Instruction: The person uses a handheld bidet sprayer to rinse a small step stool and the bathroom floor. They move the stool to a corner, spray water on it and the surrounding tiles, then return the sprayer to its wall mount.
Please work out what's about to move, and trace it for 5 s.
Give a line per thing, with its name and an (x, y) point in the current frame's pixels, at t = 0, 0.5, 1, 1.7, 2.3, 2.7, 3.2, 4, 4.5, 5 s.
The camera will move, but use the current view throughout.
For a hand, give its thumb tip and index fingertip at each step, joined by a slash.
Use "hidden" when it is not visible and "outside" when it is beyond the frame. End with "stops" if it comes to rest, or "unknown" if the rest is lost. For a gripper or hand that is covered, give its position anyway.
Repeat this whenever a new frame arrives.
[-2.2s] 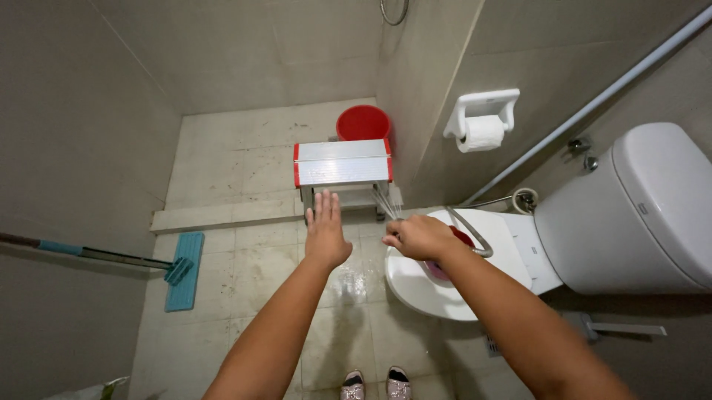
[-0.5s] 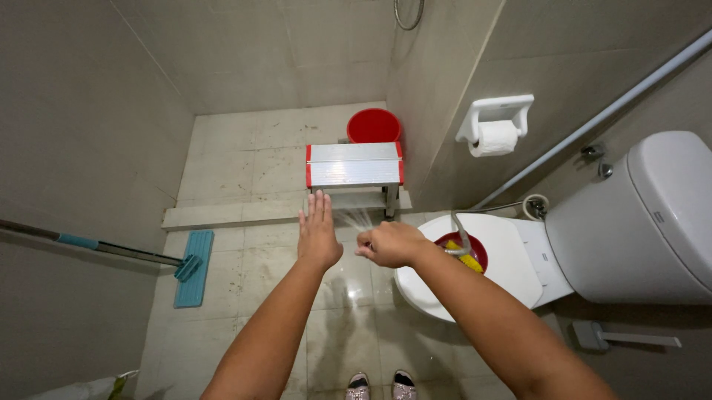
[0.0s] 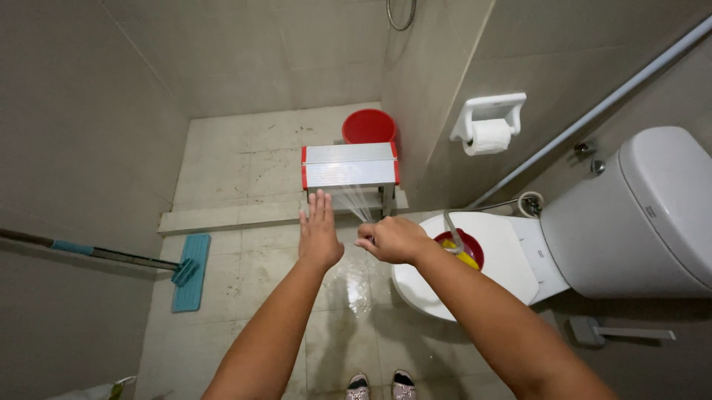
chrome handheld bidet sprayer: (372, 233) (398, 218) (373, 230) (375, 230) (374, 232) (405, 213) (436, 182) (442, 170) (513, 154) (614, 126)
left hand: (333, 244)/(326, 194) (327, 242)/(324, 193) (329, 241)/(324, 193) (331, 242)/(325, 192) (340, 239)/(329, 191) (347, 240)/(338, 187) (366, 229)/(352, 174) (371, 205)/(359, 153) (434, 191)/(431, 136) (514, 168)/(515, 119)
right hand: (357, 245)/(365, 242) (384, 229)/(391, 227) (360, 239)/(367, 236) (361, 241)/(370, 238) (361, 244)/(367, 241) (399, 223)/(391, 209) (431, 192)/(431, 156) (432, 177)/(439, 158) (496, 161)/(505, 151) (593, 134)/(598, 127)

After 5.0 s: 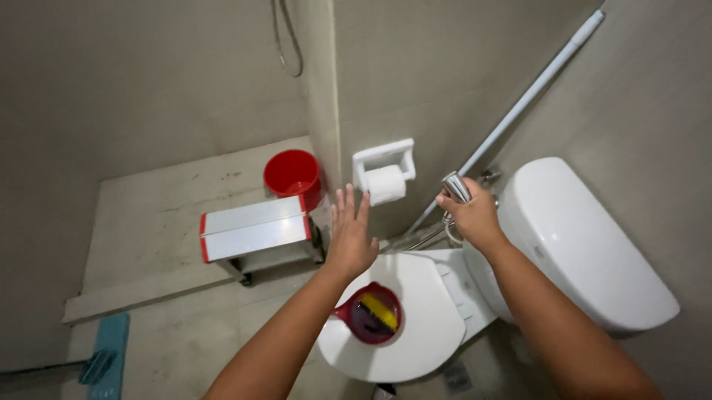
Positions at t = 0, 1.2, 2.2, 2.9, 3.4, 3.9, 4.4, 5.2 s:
chrome handheld bidet sprayer: (456, 189) (518, 189) (492, 239) (541, 204) outside (704, 237) (708, 280) (551, 138)
left hand: (372, 242)/(364, 192) (427, 232)/(432, 187) (412, 270)/(424, 211) (447, 246)/(463, 191) (511, 222)/(523, 169) (559, 224)/(593, 175) (559, 243)/(596, 200) (485, 195)/(491, 152)
right hand: (439, 199)/(444, 190) (505, 193)/(517, 199) (474, 241)/(489, 247) (530, 201)/(535, 205) outside outside outside (542, 135)/(544, 137)

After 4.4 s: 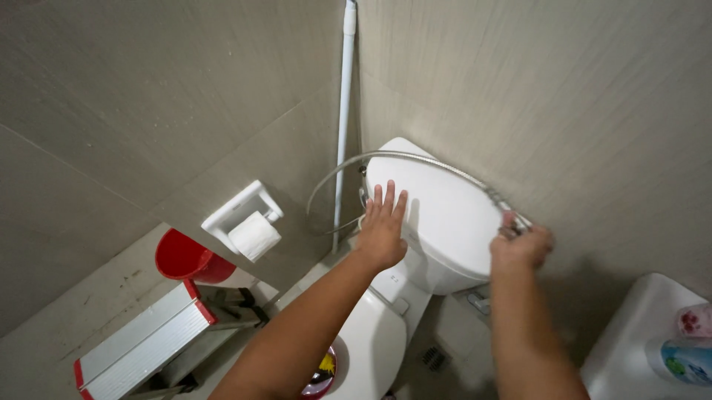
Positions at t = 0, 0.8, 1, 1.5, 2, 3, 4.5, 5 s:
chrome handheld bidet sprayer: (514, 218) (366, 148) (362, 142) (356, 154) (360, 144) (368, 159) (358, 160) (359, 140)
left hand: (392, 243)/(403, 190) (321, 222)/(307, 180) (318, 203)/(304, 163) (318, 196)/(307, 160) (327, 193)/(317, 158) (333, 193)/(319, 155) (325, 172)/(319, 139) (321, 178)/(315, 141)
right hand: (544, 228)/(535, 224) (348, 143)/(353, 143) (345, 137)/(349, 138) (346, 152)/(349, 144) (350, 143)/(354, 133) (367, 152)/(369, 139) (352, 155)/(356, 150) (346, 136)/(354, 118)

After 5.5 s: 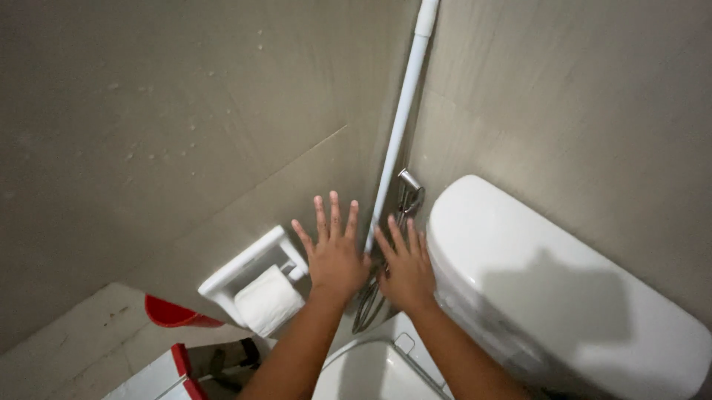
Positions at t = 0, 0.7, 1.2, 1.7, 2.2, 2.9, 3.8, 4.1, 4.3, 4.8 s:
left hand: (364, 259)/(352, 203) (333, 355)/(304, 290) outside outside outside unknown
right hand: (382, 274)/(376, 226) (344, 349)/(344, 289) outside outside outside unknown

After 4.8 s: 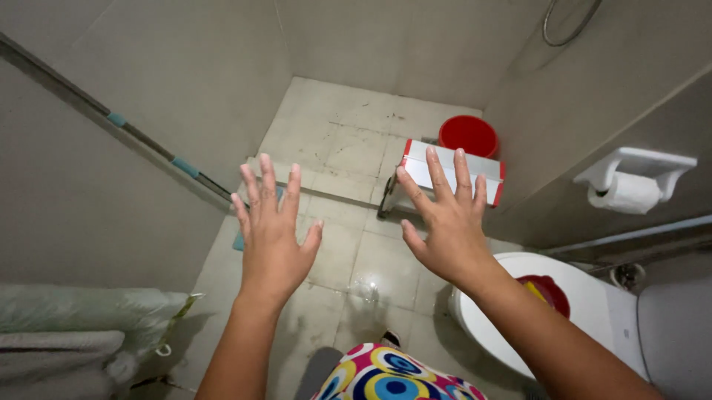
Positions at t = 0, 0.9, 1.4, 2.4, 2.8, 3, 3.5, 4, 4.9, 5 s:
aluminum step stool with red trim: (451, 176) (451, 176) (451, 176) (466, 164) (461, 171) (460, 172) (462, 183) (441, 176) (361, 105) (351, 103)
left hand: (317, 224)/(295, 167) (361, 116)/(362, 53) (424, 134)/(427, 87) (449, 161)/(444, 121) (448, 163)/(428, 124) (447, 162)/(421, 124) (441, 163)/(418, 125) (414, 147)/(390, 114) (305, 80)/(275, 49) (292, 72)/(264, 52)
right hand: (406, 228)/(399, 174) (412, 138)/(423, 87) (473, 162)/(504, 124) (476, 167)/(496, 147) (477, 167)/(502, 153) (477, 168)/(515, 154) (499, 163)/(512, 167) (477, 149)/(506, 148) (387, 54)/(416, 43) (373, 45)/(401, 37)

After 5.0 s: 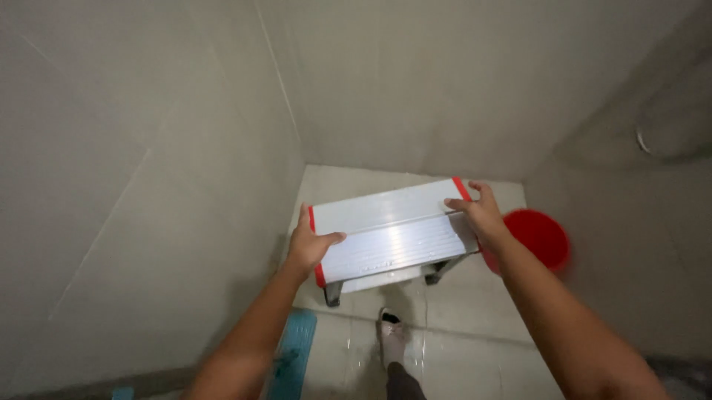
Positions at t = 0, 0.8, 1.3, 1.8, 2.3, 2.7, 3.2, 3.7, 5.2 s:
aluminum step stool with red trim: (393, 232) (305, 216) (283, 210) (275, 191) stops
left hand: (342, 237)/(301, 205) (258, 222)/(220, 204) (242, 213)/(205, 211) (238, 183)/(208, 157) (241, 172)/(220, 142) (248, 173)/(228, 134) (285, 190)/(269, 141) (326, 217)/(320, 157) outside/(503, 352)
right hand: (447, 202)/(474, 184) (314, 159)/(329, 141) (270, 144)/(286, 128) (241, 165)/(249, 134) (250, 165)/(238, 129) (249, 171)/(238, 129) (292, 188)/(285, 136) (347, 215)/(360, 156) outside

